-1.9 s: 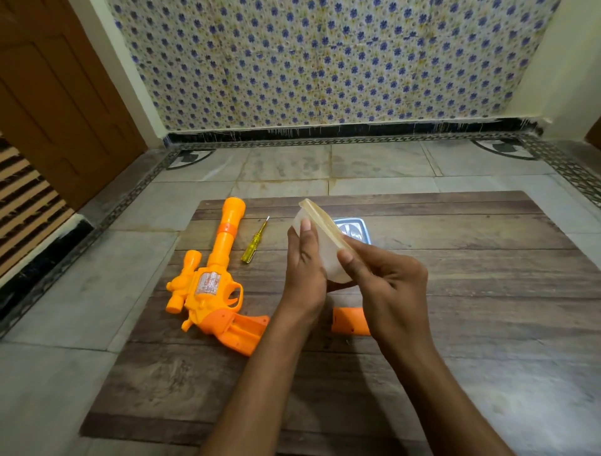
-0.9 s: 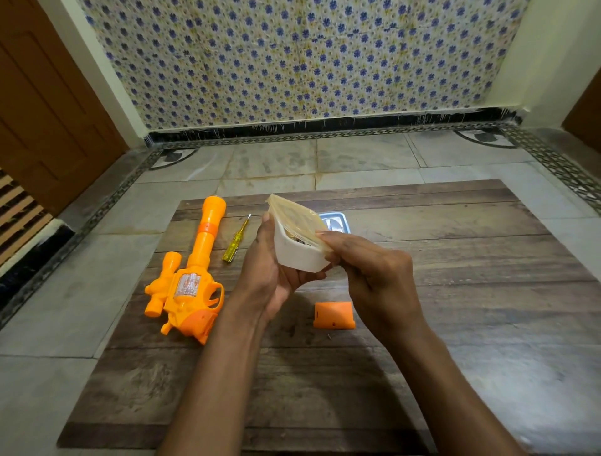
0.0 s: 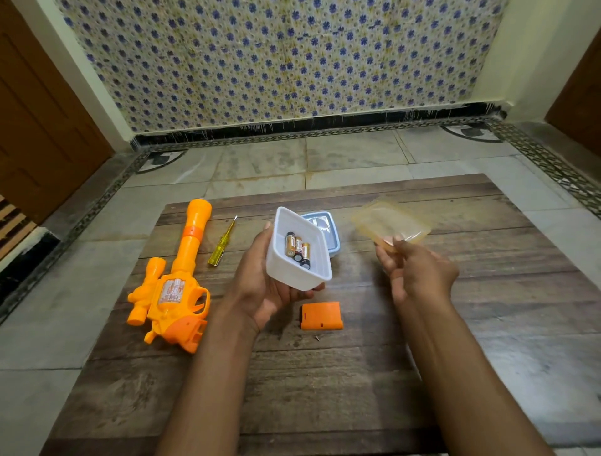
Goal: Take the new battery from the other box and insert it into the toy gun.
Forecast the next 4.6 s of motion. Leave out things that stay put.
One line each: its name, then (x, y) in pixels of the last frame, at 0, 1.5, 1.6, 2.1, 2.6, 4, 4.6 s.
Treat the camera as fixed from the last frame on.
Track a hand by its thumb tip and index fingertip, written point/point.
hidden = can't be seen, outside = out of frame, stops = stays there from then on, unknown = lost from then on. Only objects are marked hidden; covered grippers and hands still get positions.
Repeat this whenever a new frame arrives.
white plastic box: (299, 252) (356, 243) (360, 248) (400, 278) (423, 293) (419, 304) (419, 304)
translucent yellowish lid: (391, 224) (375, 231) stops
gold and black battery: (290, 244) (397, 260) (409, 259) (455, 253) (458, 246) (398, 248) (273, 292)
gold and black battery: (298, 249) (405, 267) (417, 268) (466, 260) (475, 236) (412, 251) (294, 287)
gold and black battery: (305, 255) (406, 273) (416, 275) (470, 267) (472, 259) (420, 272) hidden
left hand: (277, 225)/(311, 232) (335, 217)/(358, 237) (331, 227)/(367, 243) (375, 267)/(378, 269) (388, 278)/(383, 284) (347, 250)/(357, 292) (200, 308)/(188, 295)
right hand: (390, 242)/(404, 243) (397, 243)/(381, 241) (409, 243)/(398, 241) (451, 246)/(446, 231) (458, 243)/(452, 225) (397, 247)/(384, 240) (272, 290)/(269, 294)

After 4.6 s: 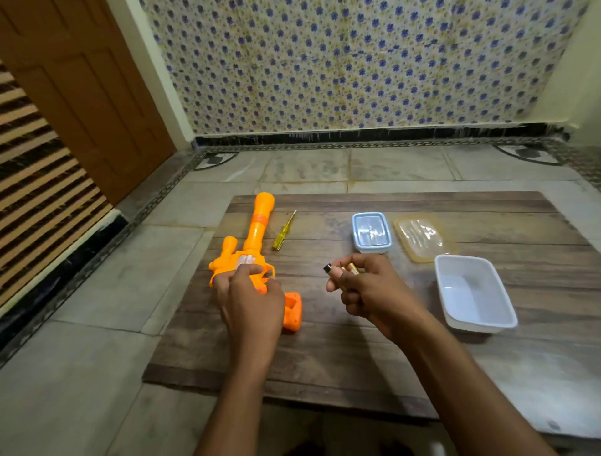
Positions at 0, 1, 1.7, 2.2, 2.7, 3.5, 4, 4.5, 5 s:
gold and black battery: (333, 272) hidden hidden (286, 284) (286, 284) (286, 284) (286, 284) hidden hidden
gold and black battery: (352, 269) hidden hidden (311, 251) (319, 253) (298, 261) (289, 272) (291, 279) (288, 281)
left hand: (271, 278)/(262, 266) (268, 267)/(243, 267) (271, 270)/(260, 265) (270, 267)/(258, 265) (271, 267)/(257, 265) stops
right hand: (334, 269)/(330, 273) (288, 298)/(283, 290) (278, 289)/(285, 285) (306, 242)/(300, 249) (328, 261)/(312, 253) (313, 249)/(313, 248) (305, 271)/(307, 265) (312, 270)/(306, 267) (300, 271)/(319, 292)

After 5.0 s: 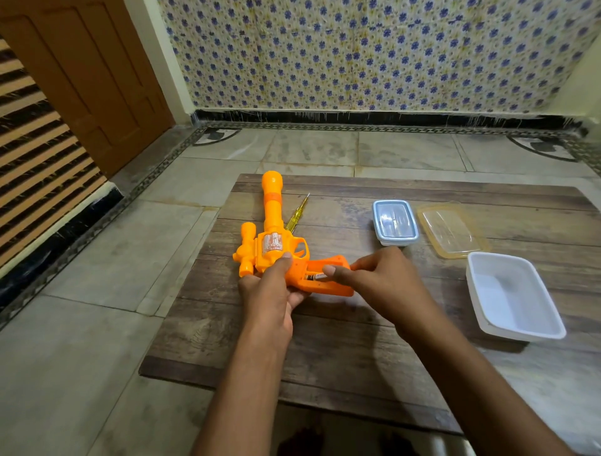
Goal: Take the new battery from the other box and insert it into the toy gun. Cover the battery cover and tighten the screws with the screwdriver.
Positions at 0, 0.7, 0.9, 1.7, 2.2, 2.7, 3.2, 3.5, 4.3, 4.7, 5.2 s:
orange battery cover: (387, 304) (387, 304) (387, 304) (387, 304) (387, 304) (387, 304) (387, 304) (387, 304) (406, 304) (405, 297) (382, 276)
gold and black battery: (318, 276) (325, 287) stops
gold and black battery: hidden hidden hidden (325, 267) (315, 277) (323, 280) (331, 281) (331, 282) (325, 280) stops
left hand: (292, 255)/(272, 252) (291, 257)/(269, 252) (291, 257)/(269, 253) (293, 258)/(268, 254) (297, 261)/(277, 253) (300, 262)/(274, 255) (300, 262)/(274, 256) (299, 262)/(275, 255) (311, 262)/(291, 256) stops
right hand: (323, 263)/(343, 287) (350, 245)/(351, 270) (369, 259)/(354, 237) (326, 258)/(321, 249) (313, 269)/(313, 272) (314, 273)/(318, 273) (319, 275)/(318, 275) (325, 278)/(319, 274) (390, 305)/(384, 283) (389, 308)/(387, 276) (362, 280)/(371, 259)

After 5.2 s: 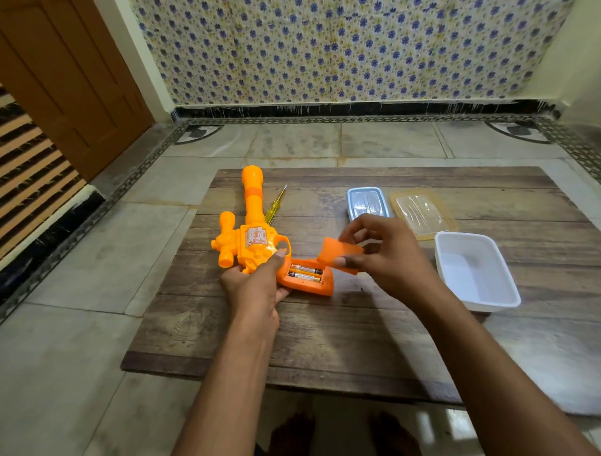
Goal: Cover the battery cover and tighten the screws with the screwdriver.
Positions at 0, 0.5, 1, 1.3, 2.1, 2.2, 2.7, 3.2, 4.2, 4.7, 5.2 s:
orange battery cover: (340, 256) (321, 276) (303, 277) (300, 279) (299, 275) (300, 274) (297, 268) (303, 270) stops
small metal screw: (362, 291) hidden hidden hidden hidden hidden hidden hidden (318, 267) (304, 274) (307, 274)
left hand: (286, 250)/(265, 246) (285, 249)/(262, 247) (284, 249)/(260, 243) (284, 249)/(263, 241) (283, 249)/(258, 245) (284, 250)/(261, 247) (284, 251)/(260, 245) (294, 260)/(266, 250) stops
right hand: (333, 264)/(341, 243) (313, 290)/(310, 252) (286, 280)/(301, 260) (290, 281)/(307, 268) (292, 290)/(299, 272) (293, 285)/(301, 270) (294, 278)/(306, 268) (360, 268)/(334, 250) (320, 265)/(318, 264) (298, 270)/(299, 271) (304, 276)/(302, 273)

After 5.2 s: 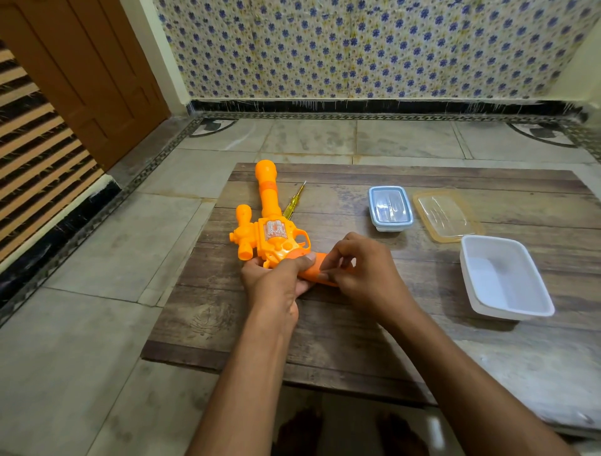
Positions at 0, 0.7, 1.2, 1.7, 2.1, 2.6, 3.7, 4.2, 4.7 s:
orange toy gun: (276, 232) (276, 232) (276, 232) (274, 231) (253, 228) (253, 226) (286, 229) stops
yellow screwdriver: (295, 201) (295, 201) (295, 201) (295, 201) (295, 201) (290, 209) (386, 213) (372, 228) (367, 228)
left hand: (315, 256)/(287, 246) (316, 257)/(282, 246) (315, 256)/(286, 245) (312, 255)/(282, 244) (283, 253)/(260, 246) (281, 252)/(253, 245) (333, 257)/(293, 241) stops
right hand: (325, 274)/(323, 271) (321, 276)/(326, 271) (327, 282)/(328, 268) (326, 265)/(326, 262) (316, 219)/(302, 218) (306, 207)/(294, 200) (372, 226)/(376, 221) (353, 242)/(363, 239) (347, 244)/(360, 241)

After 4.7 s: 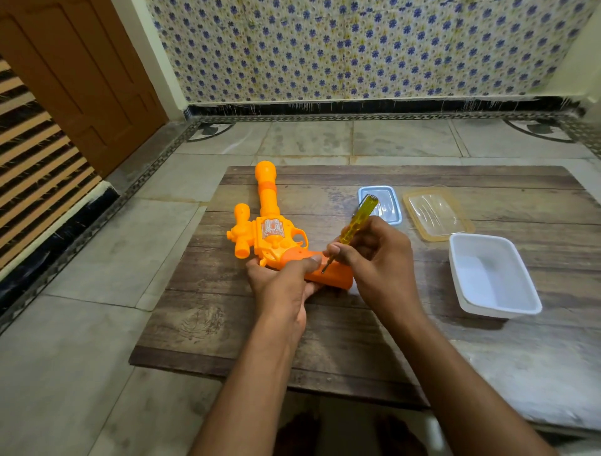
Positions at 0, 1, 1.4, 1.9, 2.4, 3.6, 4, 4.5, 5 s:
yellow screwdriver: (352, 228) (335, 234) (328, 242) stops
left hand: (323, 260)/(280, 239) (312, 257)/(284, 246) (311, 257)/(284, 244) (311, 259)/(287, 245) (314, 252)/(282, 242) (311, 258)/(287, 246) stops
right hand: (333, 245)/(346, 242) (338, 229)/(332, 198) (330, 222)/(326, 197) (326, 219)/(328, 195) (317, 222)/(324, 202) (328, 215)/(320, 199) (333, 220)/(319, 201) (328, 224)/(322, 203) (321, 222)/(329, 205)

